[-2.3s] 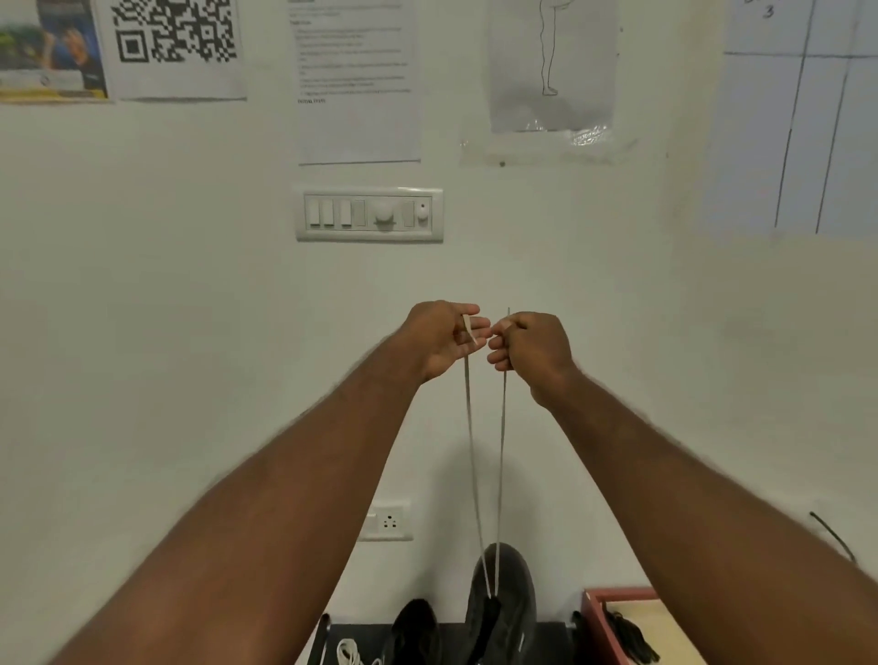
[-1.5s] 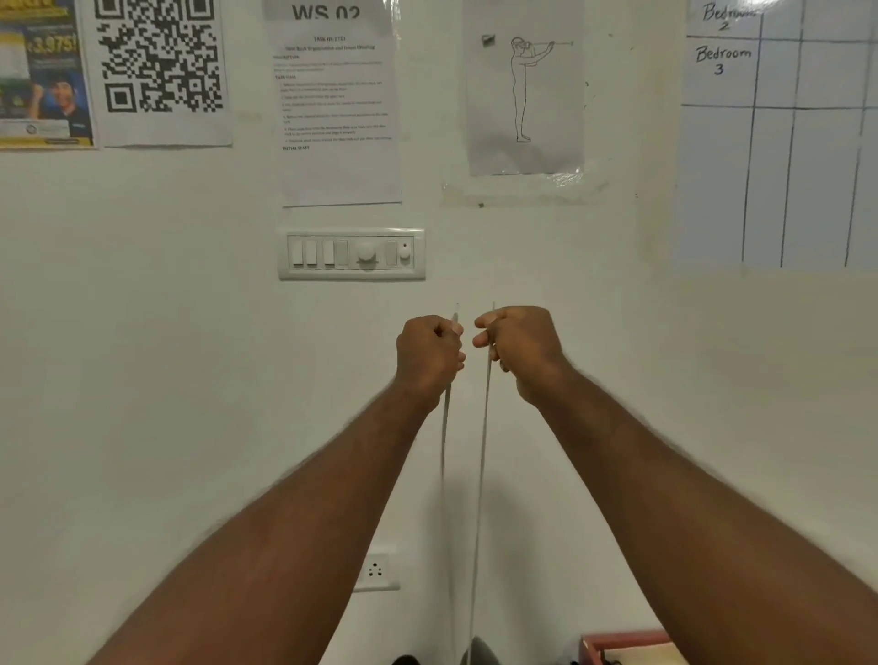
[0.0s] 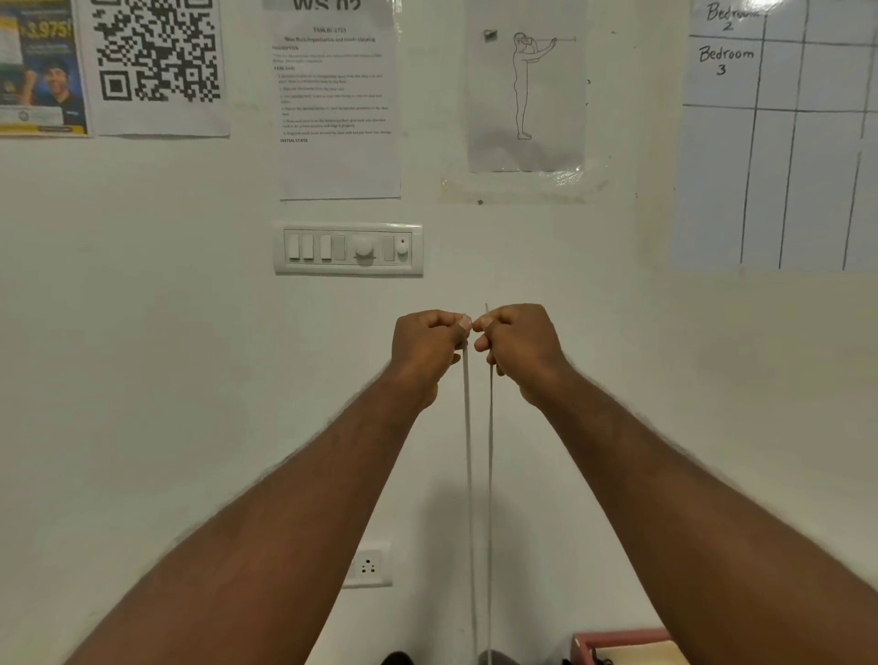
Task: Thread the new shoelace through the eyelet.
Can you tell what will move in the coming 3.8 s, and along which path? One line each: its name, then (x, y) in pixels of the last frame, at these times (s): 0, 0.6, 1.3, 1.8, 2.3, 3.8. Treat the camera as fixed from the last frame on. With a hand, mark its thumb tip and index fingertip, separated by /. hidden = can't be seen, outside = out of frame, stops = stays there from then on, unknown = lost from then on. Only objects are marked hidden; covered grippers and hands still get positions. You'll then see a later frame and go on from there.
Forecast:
black shoe: (497, 658) (451, 652) hidden hidden outside outside
white shoelace: (480, 487) (467, 492) (474, 506) (471, 517) (453, 509) (466, 658)
left hand: (465, 321)/(470, 325) (465, 316)/(468, 318) (471, 344)/(472, 346) (466, 352)/(469, 353) (446, 331)/(456, 338) (401, 484)/(400, 483)
right hand: (493, 322)/(477, 328) (490, 343)/(472, 348) (482, 365)/(479, 375) (485, 365)/(473, 379) (468, 364)/(463, 372) (531, 558)/(517, 547)

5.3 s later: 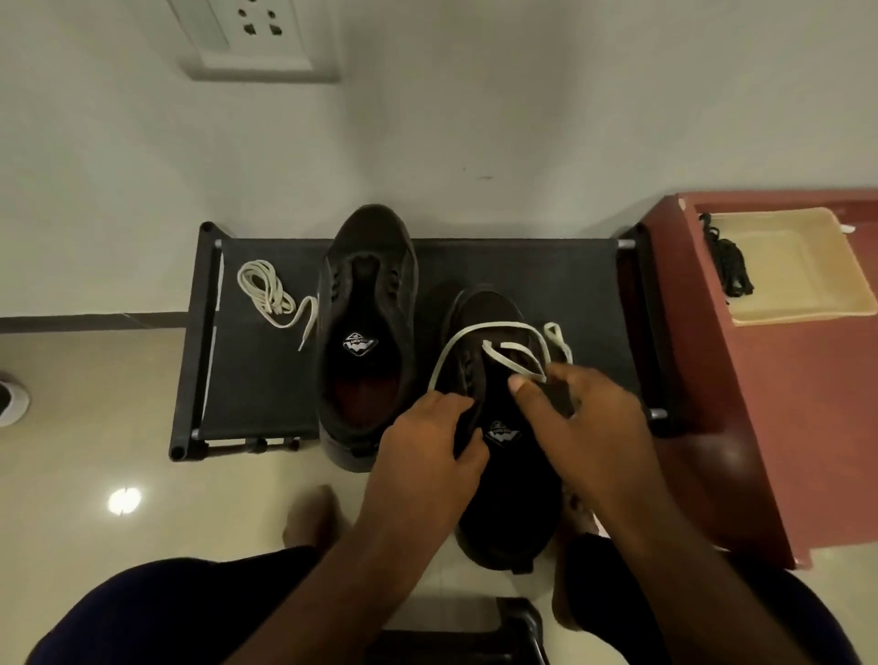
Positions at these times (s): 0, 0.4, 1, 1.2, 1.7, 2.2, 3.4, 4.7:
black shoe: (502, 428) (508, 434) (514, 439) (513, 433) (513, 443) stops
white shoelace: (505, 346) (491, 333) (526, 350) (471, 326) (427, 328) (485, 351) (508, 358) (512, 364)
left hand: (478, 423)/(478, 400) (486, 406)/(484, 390) (498, 354)/(499, 350) (384, 255)/(397, 263) (487, 341)/(485, 300) (529, 378)/(515, 392) (526, 367)/(531, 386) (534, 378)/(536, 389)
right hand: (514, 384)/(521, 390) (497, 348)/(509, 345) (520, 391)/(516, 349) (515, 373)/(519, 338) (505, 382)/(504, 341) (568, 363)/(574, 290) (549, 361)/(554, 307) (540, 361)/(566, 276)

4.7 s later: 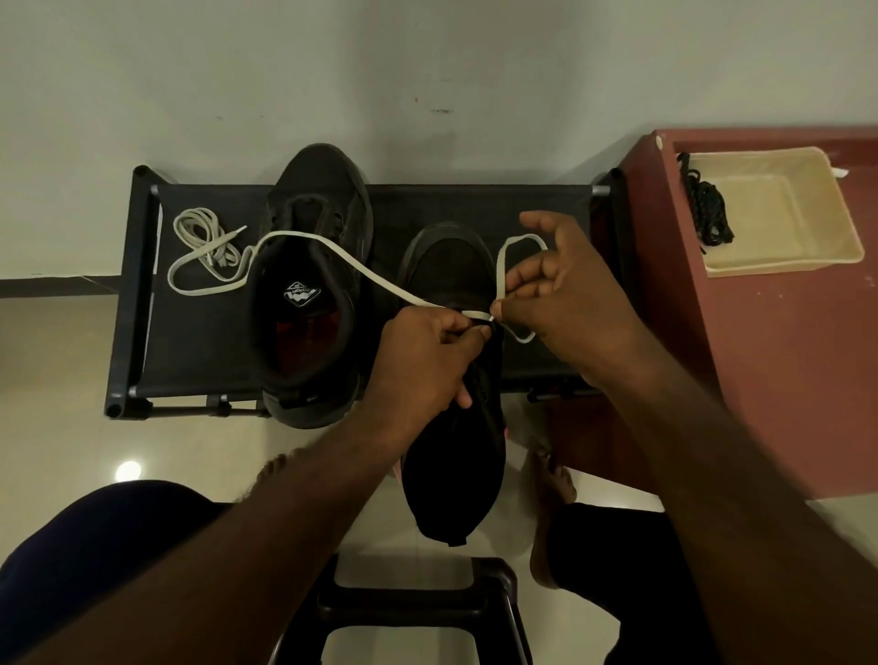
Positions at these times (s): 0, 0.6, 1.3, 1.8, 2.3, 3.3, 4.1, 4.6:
right hand: (493, 308)/(522, 215) (497, 315)/(506, 227) (493, 313)/(502, 256) (499, 319)/(503, 296) (494, 286)/(503, 302) (488, 328)/(499, 342) (488, 301)/(497, 320) (473, 317)/(493, 337)

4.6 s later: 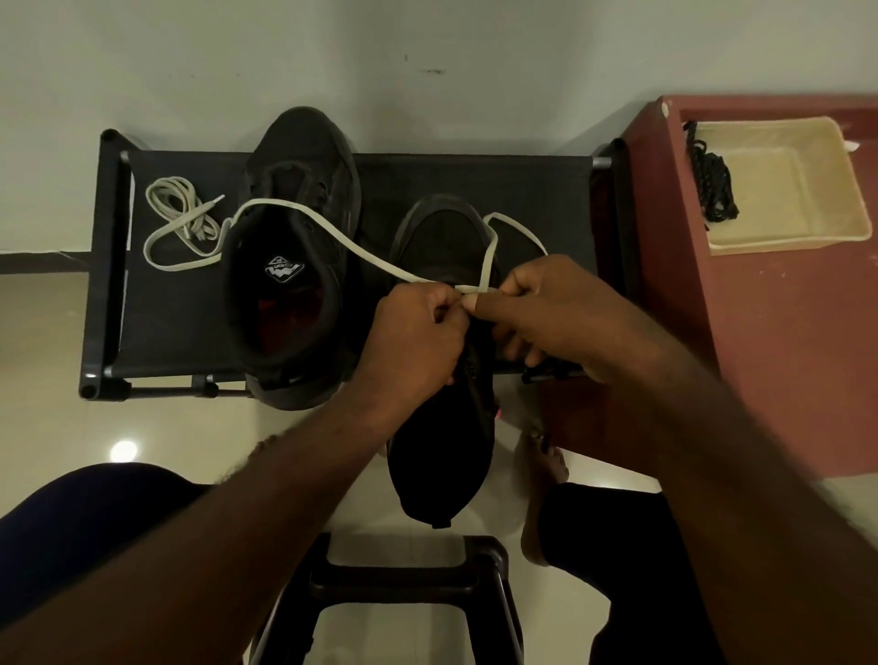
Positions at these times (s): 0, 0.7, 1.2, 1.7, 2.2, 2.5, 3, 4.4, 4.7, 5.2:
white shoelace: (464, 289) (468, 288) (461, 280) (458, 276) (461, 273) (459, 270) (458, 267) (445, 269) (420, 262) (428, 194)
left hand: (462, 298)/(476, 314) (463, 296)/(471, 321) (460, 291)/(468, 304) (447, 287)/(443, 259) (445, 285)/(439, 250) (457, 309)/(432, 273) (464, 322)/(434, 279) (404, 258)/(413, 195) (377, 236)/(385, 212) (392, 116)/(412, 71)
right hand: (465, 295)/(486, 315) (482, 313)/(492, 324) (504, 267)/(509, 297) (486, 268)/(491, 291) (509, 241)/(516, 268) (547, 233)/(549, 256) (530, 201)/(531, 236) (487, 255)/(490, 247) (446, 289)/(446, 263) (426, 217)/(401, 248)

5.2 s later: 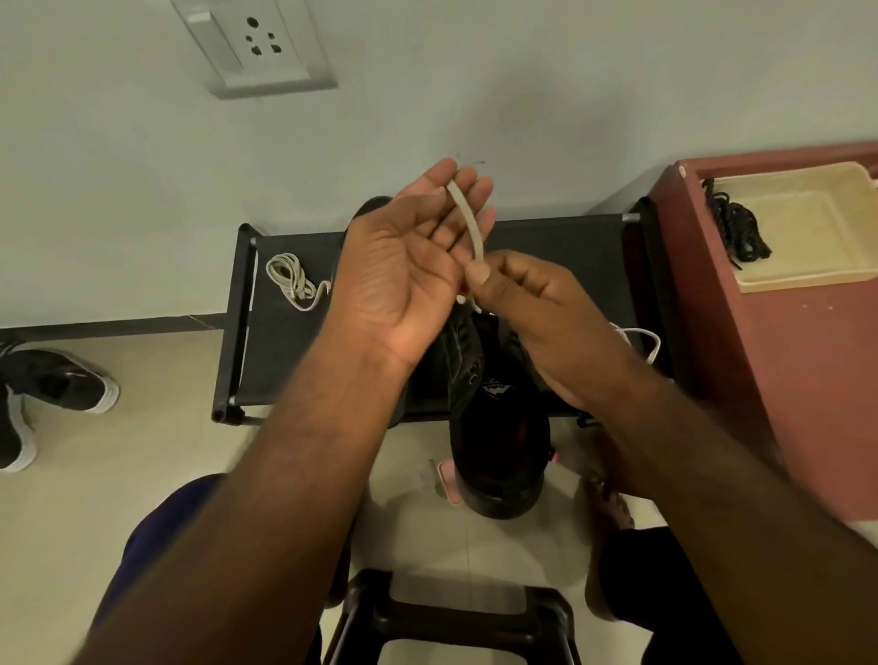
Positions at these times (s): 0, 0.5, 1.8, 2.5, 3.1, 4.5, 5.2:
white shoelace: (475, 254) (477, 274) (451, 293) (446, 295) (443, 304) (436, 274) (449, 314)
left hand: (448, 206)/(462, 174) (439, 265)/(439, 254) (505, 413)/(469, 333) (517, 427)/(470, 347) (468, 363)/(466, 351) (441, 289)/(465, 292) (450, 343)/(452, 333)
right hand: (474, 270)/(456, 293) (536, 240)/(523, 279) (466, 315)/(467, 307) (466, 316)/(467, 316) (462, 333)/(464, 338) (464, 326)/(448, 329) (491, 323)/(460, 300)

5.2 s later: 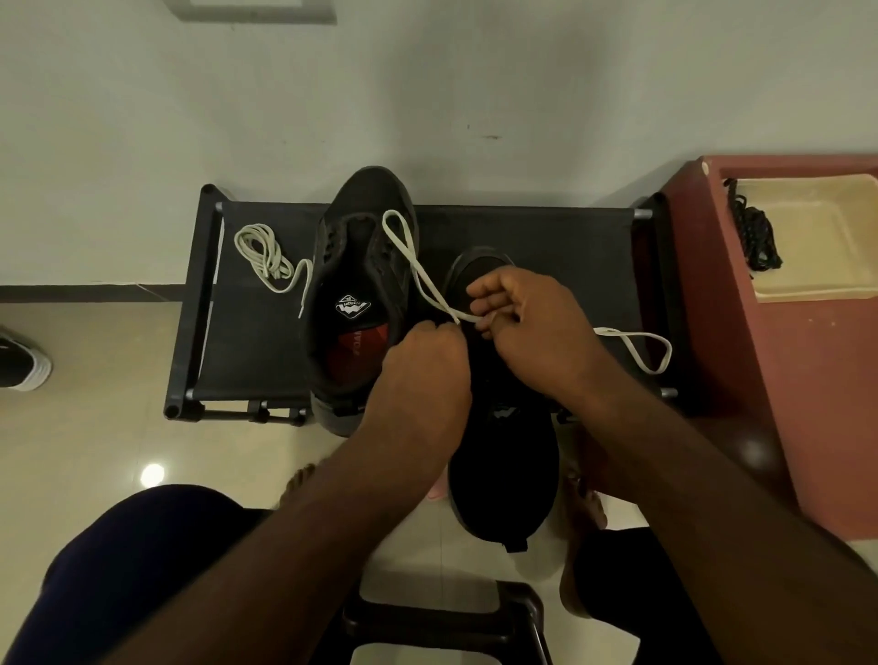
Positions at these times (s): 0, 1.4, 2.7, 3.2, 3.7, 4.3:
black shoe: (499, 403) (506, 402) (499, 399) (497, 399) (491, 383) (494, 379)
white shoelace: (453, 310) (493, 316) (496, 308) (493, 308) (489, 293) (520, 278)
left hand: (452, 344)/(454, 332) (506, 366)/(487, 333) (468, 313)/(454, 318) (460, 326)/(453, 330) (457, 269)/(467, 257) (506, 289)/(491, 203)
right hand: (499, 324)/(466, 295) (538, 276)/(513, 258) (516, 316)/(527, 331) (521, 314)/(525, 333) (503, 302)/(517, 325) (534, 256)/(521, 246)

